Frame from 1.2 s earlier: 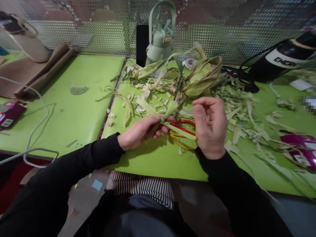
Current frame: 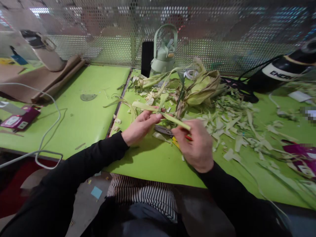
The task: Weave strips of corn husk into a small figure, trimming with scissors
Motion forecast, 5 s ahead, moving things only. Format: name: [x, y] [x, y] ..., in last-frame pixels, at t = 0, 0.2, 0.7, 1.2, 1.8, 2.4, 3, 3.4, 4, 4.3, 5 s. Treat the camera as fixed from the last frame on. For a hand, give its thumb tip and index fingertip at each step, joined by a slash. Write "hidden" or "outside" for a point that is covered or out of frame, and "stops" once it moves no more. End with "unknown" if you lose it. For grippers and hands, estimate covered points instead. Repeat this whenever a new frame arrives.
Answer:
woven corn husk figure: [160, 113] [161, 115] [161, 117] [164, 116] [168, 129] [169, 129] [165, 122] [165, 122] [162, 123] [165, 125] [165, 118]
left hand: [163, 115]/[162, 113] [167, 118]/[165, 115] [163, 117]/[163, 114] [167, 118]/[164, 112] [171, 134]/[167, 132] [172, 134]/[170, 140] [164, 124]/[163, 123] [164, 126]/[165, 126] [170, 131]/[160, 131] [172, 129]/[171, 126] [161, 122]/[162, 120]
right hand: [171, 126]/[175, 128] [152, 128]/[151, 132] [153, 132]/[156, 140] [156, 131]/[160, 142] [172, 122]/[169, 125] [179, 115]/[175, 121] [171, 121]/[174, 122] [168, 122]/[173, 134] [166, 131]/[165, 135] [169, 134]/[169, 144] [166, 127]/[165, 128]

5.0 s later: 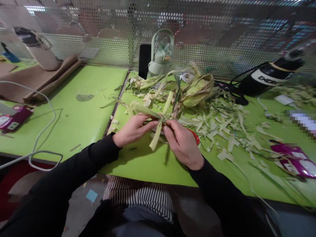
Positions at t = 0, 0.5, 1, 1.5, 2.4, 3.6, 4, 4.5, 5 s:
woven corn husk figure: [162, 119] [162, 125] [162, 136] [162, 136] [161, 136] [158, 131] [161, 129] [162, 130] [166, 134]
left hand: [159, 123]/[159, 121] [163, 131]/[162, 133] [168, 141]/[159, 147] unknown
right hand: [164, 127]/[162, 129] [168, 126]/[164, 124] [165, 133]/[174, 149] [170, 128]/[175, 146] [160, 133]/[164, 139] [196, 118]/[187, 130] [167, 139]/[173, 139] [163, 137]/[167, 146] [161, 144]/[167, 156]

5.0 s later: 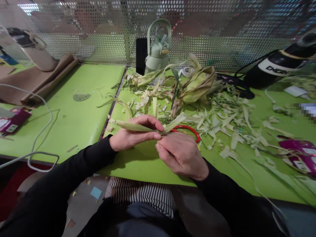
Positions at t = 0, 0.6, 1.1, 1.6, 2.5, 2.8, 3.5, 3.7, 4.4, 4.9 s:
woven corn husk figure: [162, 132] [158, 118] [157, 114] [157, 114] [156, 115] [156, 116] stops
left hand: [162, 137]/[159, 129] [155, 122]/[155, 116] [155, 118]/[156, 116] [155, 118]/[155, 115] [156, 118]/[156, 114] [157, 119]/[156, 115] [159, 120]/[160, 118] [162, 118]/[160, 116] [163, 119]/[159, 118] [160, 121]/[157, 126]
right hand: [157, 143]/[164, 155] [164, 117]/[163, 121] [159, 115]/[160, 115] [160, 115]/[160, 114] [158, 116]/[158, 114] [158, 118]/[158, 116] [161, 119]/[161, 118] [161, 119]/[161, 119] [160, 116]/[166, 129] [163, 118]/[171, 130]

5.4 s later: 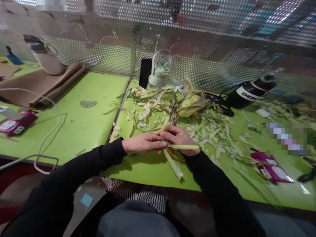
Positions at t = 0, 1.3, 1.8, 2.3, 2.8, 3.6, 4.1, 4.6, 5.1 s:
woven corn husk figure: [166, 145] [156, 125] [154, 122] [155, 120] [158, 120] [157, 125] [156, 124] [158, 129] [156, 126]
left hand: [169, 143]/[160, 151] [153, 128]/[159, 123] [156, 124]/[156, 122] [155, 121]/[155, 118] [154, 125]/[157, 118] [157, 130]/[158, 125] [155, 124]/[154, 120] [156, 129]/[155, 126] [152, 126]/[153, 123]
right hand: [160, 133]/[156, 133] [175, 119]/[169, 121] [166, 126]/[163, 126] [157, 131]/[156, 132] [166, 126]/[164, 126] [147, 140]/[149, 132] [159, 132]/[158, 128] [162, 128]/[162, 129] [162, 133]/[158, 129]

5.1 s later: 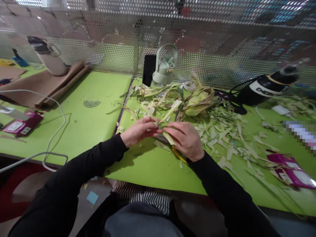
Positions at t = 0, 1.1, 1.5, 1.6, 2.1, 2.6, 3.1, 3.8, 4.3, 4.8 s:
woven corn husk figure: [161, 126] [165, 125] [162, 133] [160, 133] [163, 129] [157, 133] [156, 137] [161, 134] [165, 134] [166, 137]
left hand: [157, 126]/[158, 123] [166, 130]/[164, 128] [164, 129]/[161, 131] [162, 132]/[161, 131] [164, 130]/[162, 136] [160, 133]/[158, 137] [161, 134]/[161, 139] [161, 133]/[162, 137] [163, 135]/[167, 134] [167, 139]/[169, 135]
right hand: [168, 133]/[163, 129] [167, 127]/[171, 125] [165, 135]/[160, 131] [164, 136]/[159, 132] [163, 133]/[166, 129] [164, 134]/[160, 130] [161, 138]/[155, 135] [166, 135]/[162, 134] [169, 132]/[168, 131] [170, 135]/[167, 136]

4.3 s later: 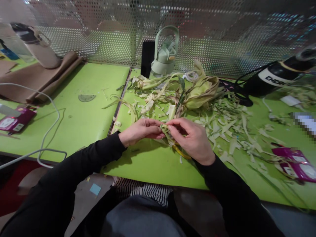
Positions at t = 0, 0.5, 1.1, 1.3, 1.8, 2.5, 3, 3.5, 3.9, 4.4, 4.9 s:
woven corn husk figure: [164, 128] [165, 132] [165, 130] [165, 133] [164, 127] [165, 132] [167, 133] [166, 129] [166, 136] [166, 136] [164, 138]
left hand: [162, 130]/[166, 128] [166, 133]/[168, 130] [164, 133]/[169, 131] [165, 136]/[169, 134] [164, 130]/[166, 127] [162, 134]/[167, 132] [164, 134]/[169, 132] [164, 130]/[166, 130] [164, 134]/[165, 134] [164, 135]/[166, 133] [163, 137]/[161, 137]
right hand: [169, 126]/[167, 126] [169, 129]/[167, 131] [170, 129]/[166, 130] [169, 133]/[166, 133] [169, 128]/[166, 125] [168, 131]/[166, 131] [170, 129]/[167, 130] [170, 129]/[166, 128] [167, 131]/[166, 133] [170, 132]/[170, 132] [167, 136]/[166, 138]

